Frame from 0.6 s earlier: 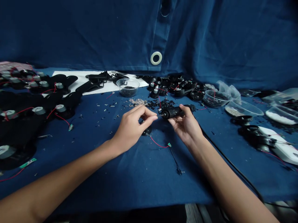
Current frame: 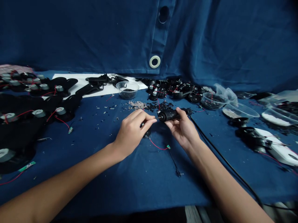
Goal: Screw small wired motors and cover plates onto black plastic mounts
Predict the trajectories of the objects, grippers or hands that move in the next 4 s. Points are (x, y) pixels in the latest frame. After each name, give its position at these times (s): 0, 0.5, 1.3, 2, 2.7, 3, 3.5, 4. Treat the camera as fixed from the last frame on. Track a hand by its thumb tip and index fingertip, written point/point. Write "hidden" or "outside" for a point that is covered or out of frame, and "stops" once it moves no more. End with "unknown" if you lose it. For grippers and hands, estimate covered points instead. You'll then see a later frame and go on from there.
black corded electric screwdriver: (173, 115) (192, 124) (188, 128) (188, 124) stops
small wired motor on round black base: (146, 133) (144, 128) (146, 126) (144, 124) (144, 126) stops
left hand: (154, 121)/(153, 124) (153, 139)/(153, 122) (147, 139)/(149, 138) (148, 133)/(147, 133) (145, 133)/(146, 132) (147, 133)/(150, 130) (138, 125)/(142, 125) (139, 130)/(142, 131)
right hand: (177, 109)/(175, 111) (191, 115)/(191, 120) (184, 121)/(200, 118) (151, 132)/(147, 131) (149, 129)/(147, 129) (147, 129)/(148, 131) (146, 124)/(145, 124) (149, 132)/(146, 131)

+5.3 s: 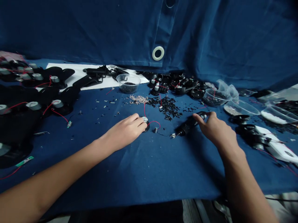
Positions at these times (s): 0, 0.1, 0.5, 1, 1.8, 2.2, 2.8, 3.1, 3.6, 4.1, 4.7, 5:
black corded electric screwdriver: (192, 123) (191, 123) (194, 122) (224, 105) (188, 107) (197, 103) (201, 102) (201, 101) (198, 101) (202, 97) (200, 97) (199, 98)
small wired motor on round black base: (145, 122) (145, 122) (144, 122) (148, 127) stops
left hand: (142, 129)/(143, 130) (142, 129)/(142, 130) (142, 129)/(144, 130) (146, 134)/(150, 134) (149, 136)/(149, 135) (151, 135)/(149, 134) (149, 137)/(150, 136) (147, 135)/(150, 135) stops
right hand: (194, 115)/(206, 119) (189, 117)/(202, 119) (186, 118)/(194, 117) (229, 96)/(222, 97) (192, 98)/(188, 101) (197, 96)/(193, 101) (199, 96)/(194, 101) (198, 97)/(193, 101) (194, 100)/(193, 102) (189, 100)/(194, 102) (184, 102)/(189, 103) (184, 101)/(188, 103)

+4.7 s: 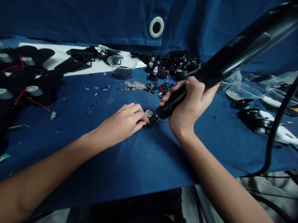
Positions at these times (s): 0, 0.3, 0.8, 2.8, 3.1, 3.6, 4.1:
black corded electric screwdriver: (219, 67) (216, 69) (209, 70) (183, 53) (184, 55) (185, 56) (193, 50)
right hand: (193, 78)/(200, 80) (194, 76)/(198, 80) (188, 77)/(197, 81) (159, 67)/(163, 69) (163, 66)/(168, 69) (163, 73)/(163, 72) (170, 71)/(172, 72)

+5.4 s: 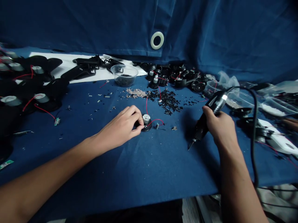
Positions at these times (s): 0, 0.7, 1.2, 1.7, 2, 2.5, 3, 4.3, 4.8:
black corded electric screwdriver: (208, 116) (193, 127) (201, 122) (201, 122) (201, 122) (201, 122) (201, 122) (199, 129) (205, 124)
small wired motor on round black base: (146, 121) (144, 121) (145, 118) (145, 121) (147, 123) (148, 122) (147, 122) (137, 123) (137, 124)
oblong black plastic mount: (72, 74) (72, 74) (80, 69) (103, 76) (123, 115) (135, 124) (135, 124) (152, 128) (152, 127)
left hand: (141, 125)/(141, 126) (123, 87)/(121, 89) (93, 73)/(79, 70) (115, 86)/(108, 71) (130, 127)/(134, 113) (138, 134)/(141, 123) (138, 132)/(142, 123) (145, 122)/(129, 121) (143, 138)/(146, 118)
right hand: (203, 108)/(205, 118) (193, 113)/(200, 128) (142, 121)/(138, 114) (146, 122)/(147, 116) (151, 124)/(149, 118) (151, 123)/(147, 118) (150, 123)/(147, 118) (188, 117)/(204, 112) (200, 112)/(205, 109)

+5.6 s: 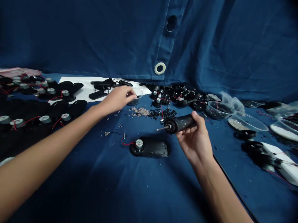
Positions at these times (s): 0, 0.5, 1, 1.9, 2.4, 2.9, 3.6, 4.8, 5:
left hand: (137, 99)/(137, 98) (134, 100)/(135, 99) (137, 97)/(139, 97) (152, 126)/(152, 128) (152, 126)/(151, 129) (151, 127)/(151, 129) (150, 127)/(149, 130) (148, 128)/(149, 123) (148, 128)/(148, 130)
right hand: (192, 112)/(190, 118) (194, 113)/(191, 123) (194, 113)/(189, 120) (190, 115)/(185, 121) (189, 115)/(182, 122) (188, 116)/(181, 121) (188, 116)/(182, 122) (186, 117)/(179, 122) (185, 117)/(179, 123)

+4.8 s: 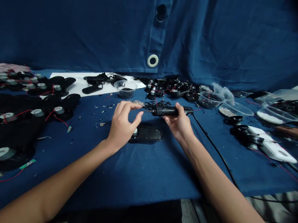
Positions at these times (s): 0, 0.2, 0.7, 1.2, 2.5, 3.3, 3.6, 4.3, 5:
black corded electric screwdriver: (171, 111) (171, 112) (189, 113) (188, 110) (170, 83) (181, 91) (181, 93) (156, 77) (163, 80)
oblong black plastic mount: (146, 134) (146, 134) (146, 134) (152, 134) stops
left hand: (141, 113)/(141, 109) (140, 113)/(141, 115) (141, 142)/(145, 124) (146, 140)/(147, 125) (147, 139)/(146, 125) (146, 139)/(147, 124) (146, 140)/(147, 124) (146, 139)/(144, 127) (146, 139)/(144, 126)
right hand: (177, 103)/(171, 110) (177, 104)/(171, 110) (197, 103)/(191, 108) (186, 102)/(185, 106) (154, 90)/(164, 86) (168, 91)/(174, 94) (170, 91)/(176, 94) (140, 94)/(153, 86) (145, 93)/(154, 81)

